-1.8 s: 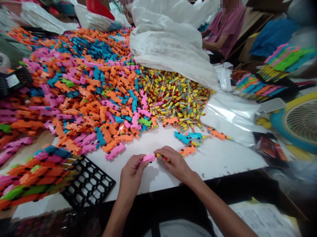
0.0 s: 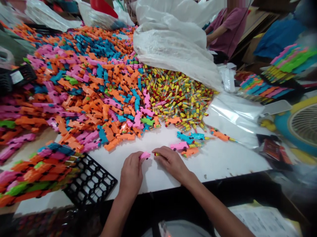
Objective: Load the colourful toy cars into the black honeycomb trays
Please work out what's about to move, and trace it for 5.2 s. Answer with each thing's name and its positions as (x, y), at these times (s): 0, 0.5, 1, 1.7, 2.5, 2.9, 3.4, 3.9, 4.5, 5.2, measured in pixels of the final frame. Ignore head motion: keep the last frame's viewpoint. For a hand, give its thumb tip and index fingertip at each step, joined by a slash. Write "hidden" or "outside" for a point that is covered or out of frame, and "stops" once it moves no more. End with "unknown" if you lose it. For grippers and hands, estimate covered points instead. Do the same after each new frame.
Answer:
pink toy car: (144, 156) (148, 157) (148, 159) (170, 149) (164, 157) stops
small bunch of yellow toy screwdrivers: (158, 155) (156, 155) (155, 158) (177, 148) hidden hidden hidden hidden hidden hidden
bunch of yellow toy screwdrivers: hidden hidden hidden hidden hidden hidden hidden hidden (194, 124) (164, 132)
left hand: (143, 159)/(145, 154) (145, 160)/(148, 156) (145, 159)/(148, 159) (154, 157)/(151, 145) (163, 155)/(167, 145) (153, 153)/(151, 146) (142, 143)/(141, 138) (143, 147)/(145, 143) (133, 132)/(126, 125) (142, 131)/(145, 129)
right hand: (154, 157)/(151, 154) (156, 157)/(150, 152) (157, 160)/(149, 157) (177, 148)/(175, 141) (174, 128)/(172, 124) (167, 132)/(161, 127) (149, 133)/(156, 128) (154, 133)/(153, 127) (188, 126)/(188, 119) (159, 133)/(158, 133)

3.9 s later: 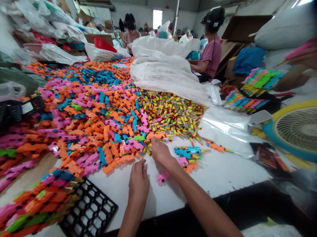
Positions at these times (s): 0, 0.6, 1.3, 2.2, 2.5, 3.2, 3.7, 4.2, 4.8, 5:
pink toy car: (136, 145) (136, 145) (135, 146) (144, 182) (143, 181) (142, 184) (162, 171) (181, 159) (183, 157) (183, 157)
bunch of yellow toy screwdrivers: hidden (191, 138) (163, 149) (159, 173) (160, 175) (157, 183) (181, 175) (190, 165) (150, 155) (145, 157)
left hand: (144, 165)/(146, 161) (135, 150)/(128, 144) (142, 149)/(146, 146) (148, 184)/(149, 182) (147, 184)/(147, 179) (145, 184)/(146, 182) (151, 177)/(147, 165) (162, 178)/(164, 168) (137, 164)/(138, 156) (125, 161)/(125, 154)
right hand: (155, 150)/(153, 144) (186, 141)/(185, 134) (159, 149)/(158, 150) (153, 180)/(151, 172) (155, 177)/(153, 174) (158, 187)/(152, 185) (176, 171)/(171, 168) (186, 162)/(181, 155) (155, 157)/(153, 153) (147, 158)/(142, 152)

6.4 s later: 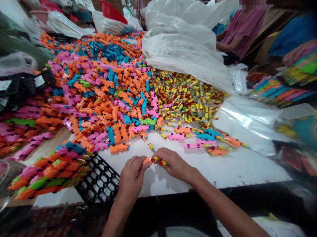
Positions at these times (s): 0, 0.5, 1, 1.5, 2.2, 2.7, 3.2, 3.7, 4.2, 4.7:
orange toy car: (147, 161) (159, 168) (184, 131) stops
pink toy car: (141, 128) (141, 128) (144, 128) (151, 152) (152, 159) (169, 151) (194, 151) stops
orange toy car: (143, 135) (143, 135) (143, 135) (143, 135) (143, 135) (143, 135) (141, 149) (148, 154) (150, 156) (151, 159)
bunch of yellow toy screwdrivers: (159, 161) (168, 177) (193, 144) (165, 153) (163, 165) (185, 160) (153, 156) (157, 154) (164, 155) (163, 163)
left hand: (148, 162)/(149, 161) (162, 167)/(163, 173) (143, 130)/(145, 126) (150, 156)/(151, 151) (150, 158)/(152, 159) (155, 148)/(157, 142) (145, 152)/(139, 149) (149, 155)/(150, 152) (150, 157)/(152, 153) (150, 158)/(152, 158)
right hand: (160, 161)/(154, 163) (167, 171)/(167, 176) (188, 142)/(186, 133) (162, 152)/(155, 147) (160, 160)/(156, 158) (183, 155)/(178, 151) (153, 152)/(153, 150) (155, 157)/(151, 150) (162, 155)/(155, 152) (163, 159)/(154, 159)

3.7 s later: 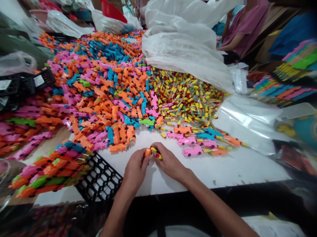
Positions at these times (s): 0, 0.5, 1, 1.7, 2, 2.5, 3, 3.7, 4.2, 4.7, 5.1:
orange toy car: (148, 153) (150, 155) (151, 158) (186, 133) stops
orange toy car: (131, 133) (131, 133) (131, 133) (131, 130) (135, 142) (141, 147) (153, 155) (152, 157) (155, 157) (154, 159) (156, 166)
orange toy car: (123, 134) (123, 134) (123, 134) (125, 141) (127, 144) (140, 143) (139, 146) stops
bunch of yellow toy screwdrivers: (157, 153) (163, 154) (162, 162) (161, 155) (160, 152) (159, 147) (163, 150) (166, 157) (169, 158) (166, 162) (165, 170)
left hand: (149, 154)/(150, 152) (149, 156)/(152, 152) (149, 157)/(152, 157) (136, 137)/(133, 129) (139, 149)/(138, 144) (142, 152)/(140, 147) (157, 159)/(152, 148) (153, 158)/(154, 157) (154, 157)/(155, 158) (153, 159)/(154, 160) (157, 163)/(157, 167)
right hand: (155, 156)/(150, 149) (162, 154)/(154, 151) (162, 158)/(154, 158) (193, 136)/(188, 128) (160, 140)/(156, 139) (157, 149)/(153, 145) (157, 152)/(155, 150) (164, 156)/(155, 156) (164, 158)/(158, 155) (166, 157)/(157, 158) (162, 169)/(163, 166)

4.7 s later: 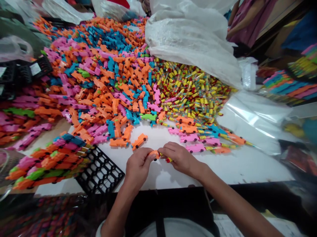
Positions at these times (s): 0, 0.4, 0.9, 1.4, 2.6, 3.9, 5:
orange toy car: (155, 155) (157, 162) (157, 159) (157, 158) (159, 162) (160, 162) (171, 159)
bunch of yellow toy screwdrivers: (166, 159) (166, 166) (165, 164) (168, 162) (170, 167) (169, 169) (186, 161)
left hand: (154, 154)/(155, 155) (158, 159)/(157, 163) (156, 156)/(157, 158) (162, 161)/(161, 160) (165, 164)/(162, 166) (164, 161)/(161, 168) (173, 163)/(173, 157)
right hand: (167, 154)/(158, 154) (163, 165)/(164, 162) (162, 161)/(165, 161) (167, 156)/(164, 157) (166, 161)/(165, 162) (166, 165)/(169, 163) (179, 162)/(177, 161)

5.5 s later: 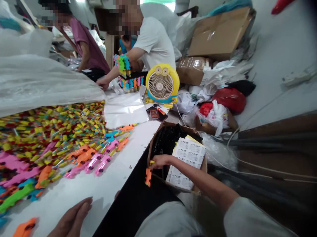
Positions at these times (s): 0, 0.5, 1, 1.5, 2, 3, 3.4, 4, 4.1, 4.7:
orange toy car: (26, 228) (26, 228) outside outside outside (42, 192) stops
bunch of yellow toy screwdrivers: (152, 163) (125, 180) (81, 207) (70, 213) (72, 214) (78, 192) (61, 213) (63, 221) (60, 221) (58, 216)

